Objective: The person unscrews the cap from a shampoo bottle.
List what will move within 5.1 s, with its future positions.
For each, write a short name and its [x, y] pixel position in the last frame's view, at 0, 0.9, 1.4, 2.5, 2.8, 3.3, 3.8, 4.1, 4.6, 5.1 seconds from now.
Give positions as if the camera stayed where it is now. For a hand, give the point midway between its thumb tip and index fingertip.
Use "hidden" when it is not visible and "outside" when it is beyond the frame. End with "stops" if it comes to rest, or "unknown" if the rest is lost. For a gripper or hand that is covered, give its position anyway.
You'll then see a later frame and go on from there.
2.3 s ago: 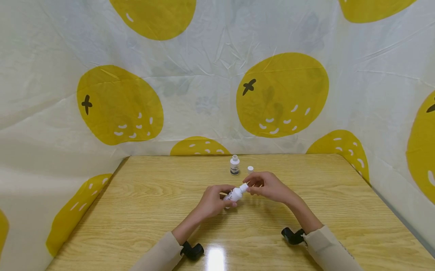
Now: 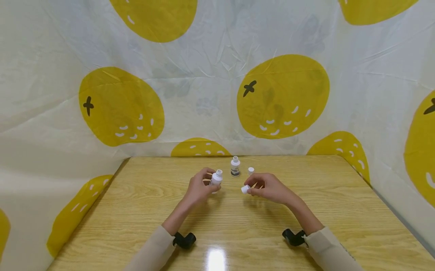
small white shampoo bottle: [216, 181] [197, 170] [192, 169] stops
white bottle cap: [245, 189] [245, 192] [244, 193] [242, 190] [233, 187] [218, 181] [213, 176] [211, 174] stops
left hand: [223, 181] [202, 169] [196, 167] stops
right hand: [251, 191] [250, 193] [250, 194] [246, 191] [237, 188] [222, 182] [216, 176] [214, 174] stops

